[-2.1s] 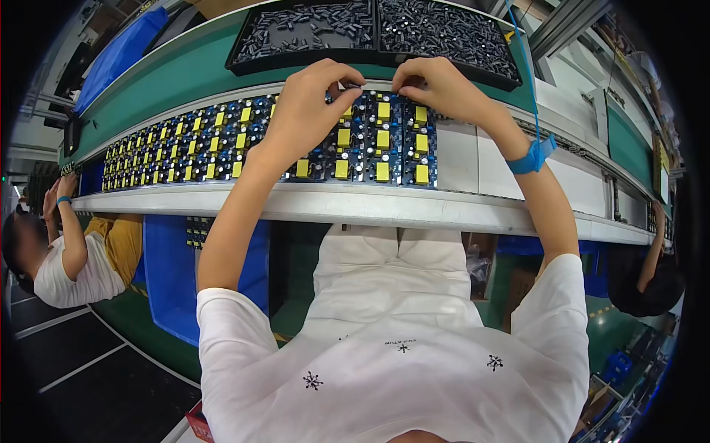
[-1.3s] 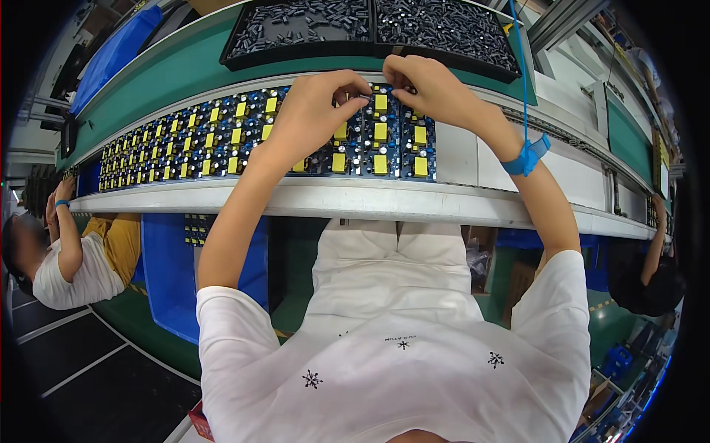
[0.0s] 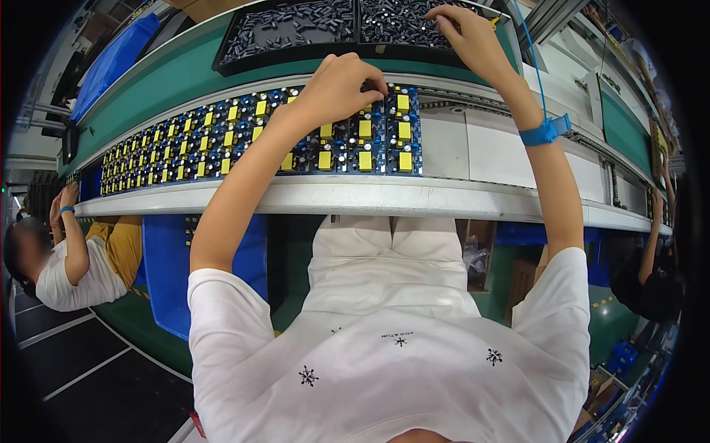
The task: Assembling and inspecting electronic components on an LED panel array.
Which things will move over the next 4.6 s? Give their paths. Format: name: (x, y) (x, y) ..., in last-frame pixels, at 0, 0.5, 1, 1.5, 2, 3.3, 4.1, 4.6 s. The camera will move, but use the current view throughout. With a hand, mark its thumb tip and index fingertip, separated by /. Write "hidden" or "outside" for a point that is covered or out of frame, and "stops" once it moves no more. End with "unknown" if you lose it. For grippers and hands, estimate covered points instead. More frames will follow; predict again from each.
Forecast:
small black capacitor: hidden (417, 40) (399, 87) (383, 111) (379, 111) hidden hidden hidden
small black capacitor: hidden hidden hidden (343, 31) (345, 89) (381, 121) (379, 123) hidden
left hand: (378, 98)/(380, 94) (381, 102)/(383, 97) (329, 29)/(332, 19) (339, 36)/(339, 28) (344, 95)/(346, 87) (380, 123)/(374, 116) (377, 125)/(373, 121) (384, 118)/(379, 114)
right hand: (439, 16)/(437, 11) (421, 37)/(417, 30) (406, 91)/(401, 85) (391, 110)/(386, 100) (387, 114)/(381, 103) (424, 29)/(419, 21) (422, 34)/(425, 31) (424, 65)/(416, 63)

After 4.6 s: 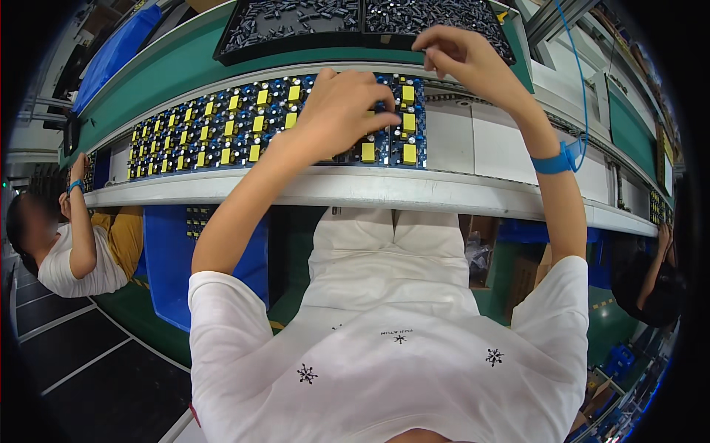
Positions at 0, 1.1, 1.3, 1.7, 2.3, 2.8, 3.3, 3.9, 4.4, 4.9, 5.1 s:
small black capacitor: hidden (339, 54) (336, 92) (337, 104) (341, 104) (381, 145) hidden hidden hidden hidden hidden
small black capacitor: hidden hidden hidden hidden hidden hidden hidden (426, 63) (423, 81) (418, 82) (418, 83)
left hand: (385, 109)/(380, 105) (334, 64)/(336, 49) (335, 92)/(334, 80) (335, 110)/(333, 98) (339, 110)/(338, 100) (374, 142)/(377, 137) (374, 146)/(378, 143) (351, 78)/(349, 72) (301, 18)/(300, 11) (373, 74)/(373, 62) (376, 86)/(376, 75)
right hand: (427, 55)/(419, 54) (391, 134)/(387, 126) (389, 138)/(385, 130) (390, 135)/(386, 129) (388, 141)/(386, 130) (428, 26)/(429, 14) (432, 16)/(431, 8) (435, 59)/(426, 55) (429, 81)/(425, 77) (423, 84)/(420, 75) (422, 84)/(419, 76)

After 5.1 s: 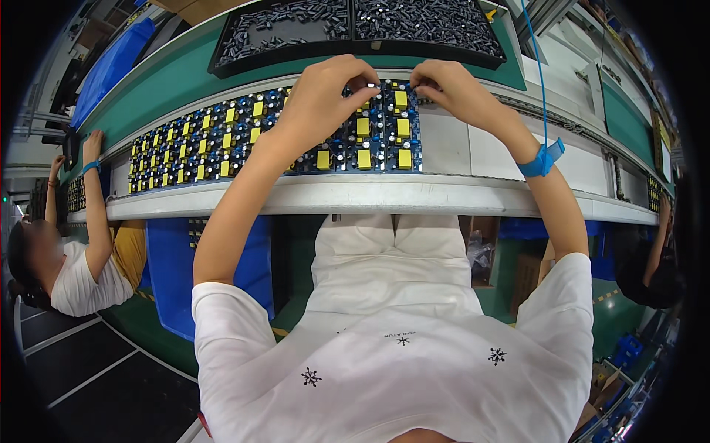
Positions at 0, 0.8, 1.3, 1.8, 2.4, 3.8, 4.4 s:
small black capacitor: (372, 86) (392, 75) (403, 82) hidden hidden hidden hidden
small black capacitor: hidden hidden hidden (441, 40) (442, 52) (418, 115) (416, 118)
small black capacitor: hidden hidden hidden hidden hidden (330, 26) (375, 91)
left hand: (372, 93)/(372, 82) (388, 79)/(389, 70) (399, 85)/(398, 79) (405, 94)/(408, 92) (409, 102)/(416, 97) (332, 31)/(325, 26) (372, 97)/(370, 88)
right hand: (418, 89)/(414, 81) (423, 60)/(423, 52) (427, 22)/(427, 16) (444, 45)/(444, 43) (445, 54)/(445, 52) (424, 113)/(419, 106) (422, 119)/(417, 111)

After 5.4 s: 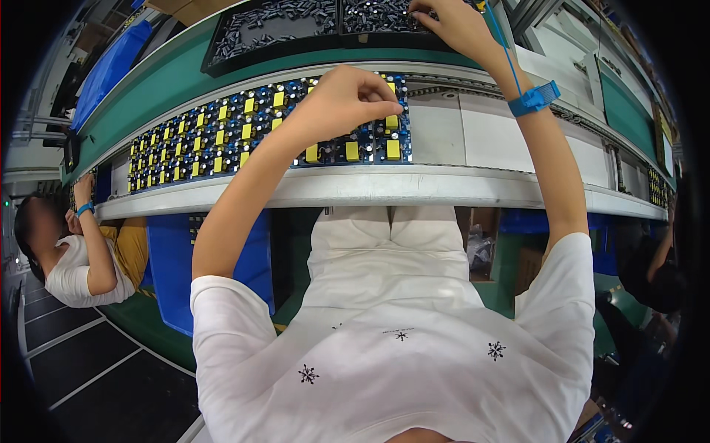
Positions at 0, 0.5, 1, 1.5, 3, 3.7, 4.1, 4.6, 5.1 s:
small black capacitor: hidden hidden hidden hidden (375, 104) (383, 121) (407, 140) hidden hidden
left hand: (395, 114)/(389, 112) (403, 116)/(401, 110) (398, 114)/(399, 105) (404, 119)/(400, 109) (371, 109)/(374, 95) (379, 128)/(380, 115) (406, 145)/(399, 139) stops
right hand: (414, 15)/(419, 10) (433, 50)/(433, 49) (429, 64)/(424, 61) (428, 76)/(418, 71) (423, 137)/(416, 128) (422, 135)/(421, 127) (445, 126)/(444, 122) (448, 129)/(446, 124) unknown

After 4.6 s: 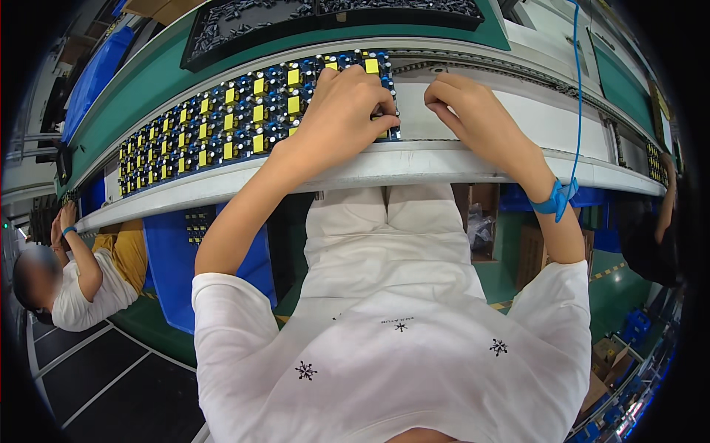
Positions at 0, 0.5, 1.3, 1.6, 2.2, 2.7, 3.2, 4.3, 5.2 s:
blue circuit board panel with yellow transformers: (313, 102) (313, 102) (311, 102) (314, 102) (321, 99) (307, 96) (272, 114) stops
blue circuit board panel with yellow transformers: (192, 134) (192, 134) (187, 137) (189, 135) (217, 124) (221, 123) (200, 133) stops
blue circuit board panel with yellow transformers: (135, 162) (135, 162) (125, 168) (124, 166) (149, 152) hidden hidden hidden hidden
blue circuit board panel with yellow transformers: hidden hidden hidden hidden hidden hidden hidden (652, 161) (637, 149)
left hand: (392, 122)/(384, 118) (391, 125)/(385, 120) (444, 183)/(452, 142) (443, 190)/(442, 137) (438, 168)/(415, 126) (379, 121)/(346, 118) (374, 118)/(357, 117) (412, 122)/(404, 121) (436, 117)/(428, 117)

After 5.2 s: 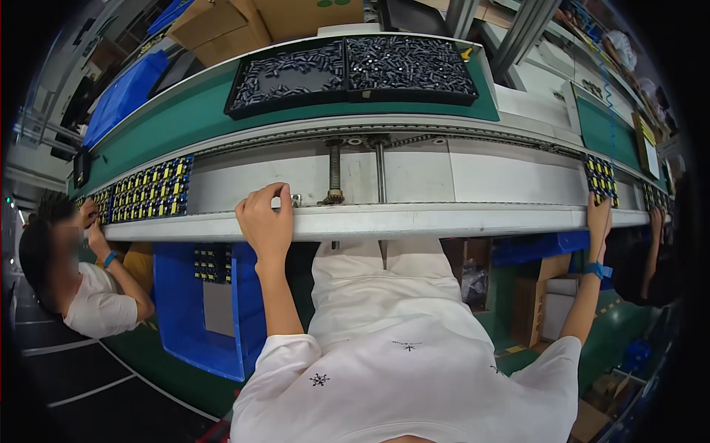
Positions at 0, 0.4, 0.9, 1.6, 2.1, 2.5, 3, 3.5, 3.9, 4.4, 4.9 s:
blue circuit board panel with yellow transformers: (601, 181) (578, 175) (482, 166) (387, 164) (378, 164) stops
small black capacitor: hidden hidden hidden (289, 80) (299, 86) (298, 131) (323, 139) (334, 136) (333, 140) (335, 140) (339, 134)
left hand: (285, 188)/(283, 189) (287, 189)/(284, 188) (272, 118)/(272, 109) (289, 90)/(293, 79) (289, 88)/(294, 85) (292, 137)/(297, 129) (321, 145)/(322, 133) (335, 143)/(334, 134) (331, 143)/(332, 135) (331, 142)/(335, 133) (336, 136)/(335, 130)
right hand: (593, 192)/(605, 197) (565, 195)/(578, 194) (465, 220)/(474, 196) (367, 248)/(355, 211) (332, 69)/(333, 62) (322, 68)/(327, 66) (364, 116)/(361, 110) (383, 135)/(380, 129) (381, 138)/(380, 131) (375, 132)/(377, 126) (334, 84)/(339, 77)

